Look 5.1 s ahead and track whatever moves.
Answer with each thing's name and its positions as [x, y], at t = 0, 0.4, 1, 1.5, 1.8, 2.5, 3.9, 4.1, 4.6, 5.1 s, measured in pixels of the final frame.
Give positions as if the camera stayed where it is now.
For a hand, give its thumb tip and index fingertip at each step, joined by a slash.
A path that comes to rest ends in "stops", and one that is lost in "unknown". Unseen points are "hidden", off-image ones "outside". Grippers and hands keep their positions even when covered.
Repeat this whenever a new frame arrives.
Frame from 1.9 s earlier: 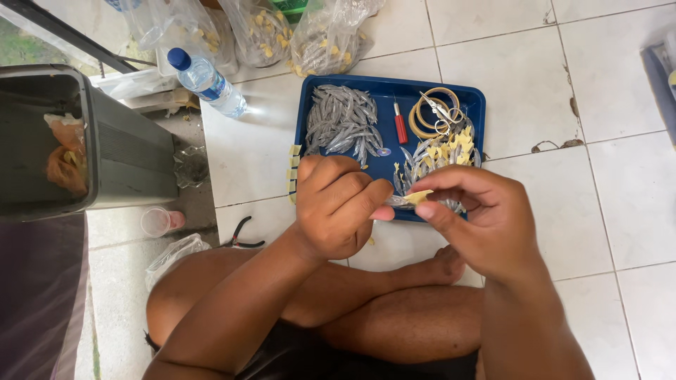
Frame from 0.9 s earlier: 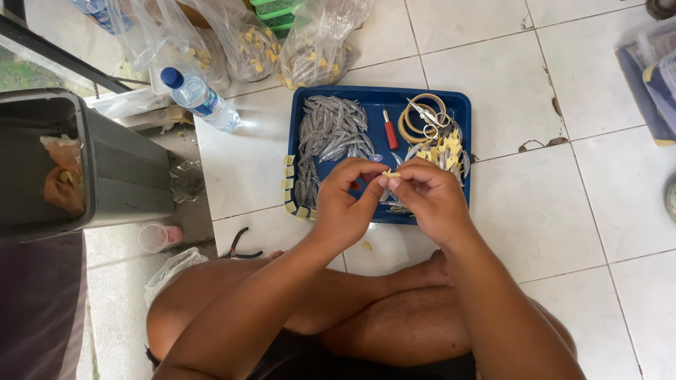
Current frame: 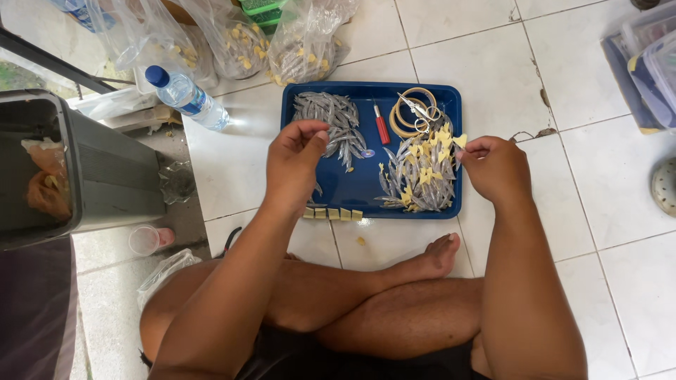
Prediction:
small gray fish lure: hidden hidden hidden hidden hidden hidden [374, 178] [372, 186] [371, 200] [373, 200]
piece of yellow masking tape: [357, 214] [357, 214] [357, 214] [357, 214] [356, 215] [369, 193] [419, 170] [425, 173] [423, 175] [420, 177]
left hand: [325, 134]/[330, 125] [312, 131]/[317, 121] [273, 111]/[279, 100] [297, 133]/[297, 129] [302, 160]/[314, 154] [317, 177]/[322, 181] [381, 176]/[389, 172] [385, 183]/[391, 175] [386, 188]/[398, 186] [383, 192]/[397, 187]
right hand: [463, 155]/[465, 152] [467, 157]/[466, 152] [434, 157]/[428, 147] [359, 217]/[355, 204] [364, 206]/[359, 208] [376, 189]/[373, 183] [417, 173]/[430, 159] [419, 173]/[443, 165] [419, 174]/[446, 172] [415, 175]/[445, 175]

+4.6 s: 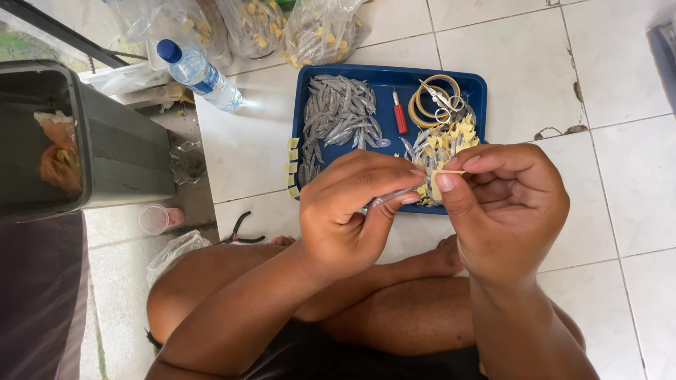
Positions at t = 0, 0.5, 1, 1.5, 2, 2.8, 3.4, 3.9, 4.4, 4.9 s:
small gray fish lure: [391, 196] [393, 197] [390, 202] [391, 212] [381, 192] [406, 173] [406, 170] [409, 171] [408, 173] [411, 178]
piece of yellow masking tape: [450, 172] [446, 175] [445, 176] [439, 184] [429, 182] [422, 155] [425, 158] [424, 160] [423, 166] [427, 169]
left hand: [408, 185]/[422, 183] [404, 189]/[420, 184] [403, 193]/[421, 185] [387, 191]/[418, 198] [399, 185]/[405, 180] [392, 169]/[412, 156] [394, 166]/[412, 162] [394, 168]/[414, 164] [395, 169]/[417, 163] [399, 172]/[420, 165]
right hand: [442, 170]/[474, 170] [439, 171]/[472, 173] [439, 172]/[472, 174] [434, 182]/[467, 182] [428, 195]/[468, 165] [443, 167]/[447, 142] [437, 171]/[436, 182] [454, 164]/[434, 176] [434, 172]/[444, 168] [455, 160]/[434, 181]

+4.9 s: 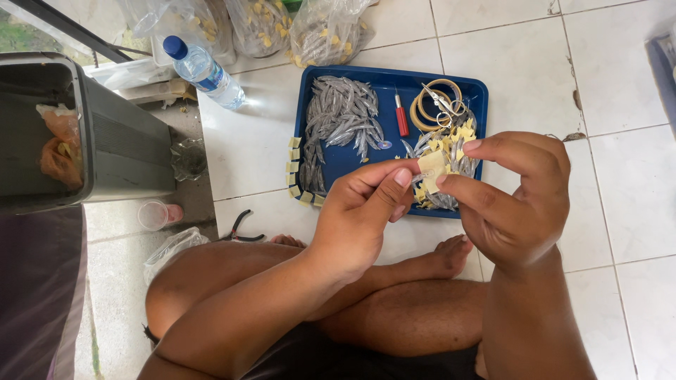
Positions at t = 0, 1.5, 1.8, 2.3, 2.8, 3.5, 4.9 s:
small gray fish lure: [416, 178] [425, 185] [429, 187] [429, 186] [435, 194] [423, 189] [428, 205]
piece of yellow masking tape: [433, 170] [434, 167] [437, 171] [436, 169] [436, 175] [429, 169] [435, 204]
left hand: [405, 173]/[425, 166] [414, 188]/[424, 171] [415, 191]/[429, 174] [416, 189]/[426, 174] [422, 197]/[434, 189] [409, 194]/[426, 178] [424, 202]/[435, 205]
right hand: [461, 162]/[439, 182] [445, 170]/[447, 171] [446, 169]/[451, 173] [446, 168]/[449, 170] [449, 174]/[451, 174] [441, 170]/[447, 172] [443, 187]/[436, 195]

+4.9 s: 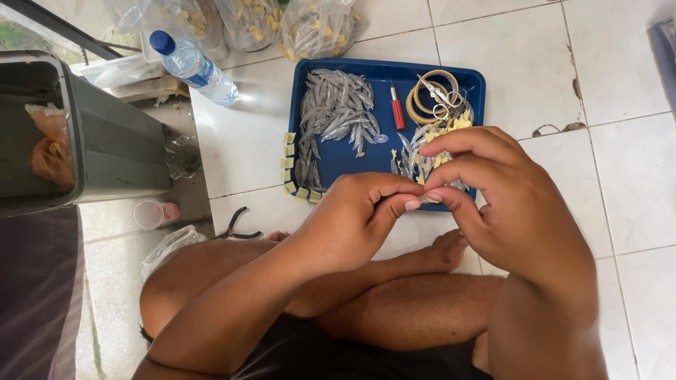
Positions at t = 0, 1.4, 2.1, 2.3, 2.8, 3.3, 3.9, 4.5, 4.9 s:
small gray fish lure: [421, 199] [415, 208] [417, 208] [417, 210] [416, 211] [416, 211] [419, 227] [410, 225] [412, 219]
piece of yellow masking tape: [429, 198] [431, 203] [439, 203] [438, 204] [441, 201] [440, 204] [445, 217] [441, 215] [441, 208]
left hand: [417, 197]/[429, 200] [394, 204]/[421, 200] [398, 209]/[421, 202] [409, 214]/[420, 204] [394, 211]/[426, 211] [394, 205]/[423, 205] [396, 223]/[412, 219] [389, 229]/[405, 218] [396, 223]/[406, 214]
right hand: [436, 181]/[430, 190] [463, 185]/[434, 207] [478, 191]/[443, 208] [463, 205]/[441, 210] [478, 188]/[443, 215] [461, 210]/[441, 215] [436, 245]/[443, 229] [439, 231]/[469, 187] [436, 219]/[455, 193]

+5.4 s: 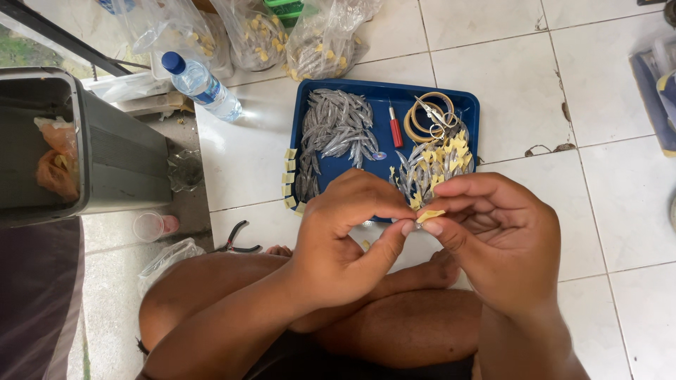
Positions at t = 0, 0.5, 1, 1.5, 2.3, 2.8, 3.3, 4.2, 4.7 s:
small gray fish lure: [415, 224] [413, 232] [407, 233] [413, 235] [413, 236] [407, 231] [408, 229] [401, 200] [399, 200]
piece of yellow masking tape: [430, 215] [421, 210] [405, 223] [416, 215] [416, 217] [413, 213] [415, 209] [393, 185] [396, 189]
left hand: [410, 221]/[414, 222] [410, 224]/[411, 217] [399, 232]/[398, 229] [405, 228]/[406, 220] [407, 228]/[408, 222] [410, 217]/[407, 217] [410, 212]/[410, 210] [391, 191]/[387, 185] [395, 193]/[390, 191]
right hand: [424, 222]/[440, 190] [418, 217]/[433, 191] [410, 221]/[415, 210] [416, 214]/[427, 198] [416, 217]/[427, 201] [410, 218]/[424, 203] [411, 216]/[426, 199] [411, 197]/[416, 193] [404, 196]/[409, 192]

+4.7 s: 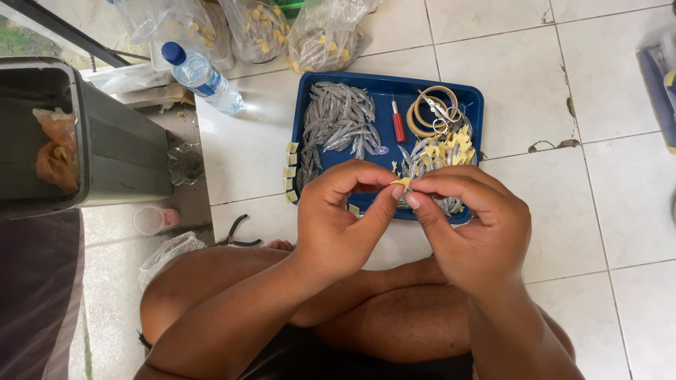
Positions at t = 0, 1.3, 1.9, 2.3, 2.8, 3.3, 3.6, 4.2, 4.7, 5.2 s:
small gray fish lure: [405, 194] [452, 153] [486, 147] [474, 147] hidden hidden hidden hidden hidden hidden
piece of yellow masking tape: [401, 183] [441, 139] [485, 134] hidden hidden hidden hidden hidden hidden hidden
piece of yellow masking tape: [354, 210] [354, 210] [354, 210] [354, 210] [354, 210] [351, 213] [356, 210] [396, 174] [439, 163] [408, 170]
small gray fish lure: hidden hidden hidden hidden hidden hidden hidden [343, 166] [380, 161] [359, 176]
left hand: [400, 187]/[396, 185] [402, 179]/[389, 133] [319, 126]/[323, 113] [302, 112]/[305, 103] [312, 117]/[315, 110] [317, 168]/[317, 172] [321, 176]/[320, 182] [333, 166]/[337, 167] [377, 171]/[393, 159] [397, 171]/[401, 166]
right hand: [410, 190]/[415, 186] [454, 156]/[454, 147] [489, 150]/[489, 146] [483, 145]/[483, 140] [351, 211]/[351, 201] [360, 207]/[359, 211] [363, 205]/[361, 205] [393, 180]/[399, 170] [434, 164]/[450, 160] [421, 172]/[426, 170]

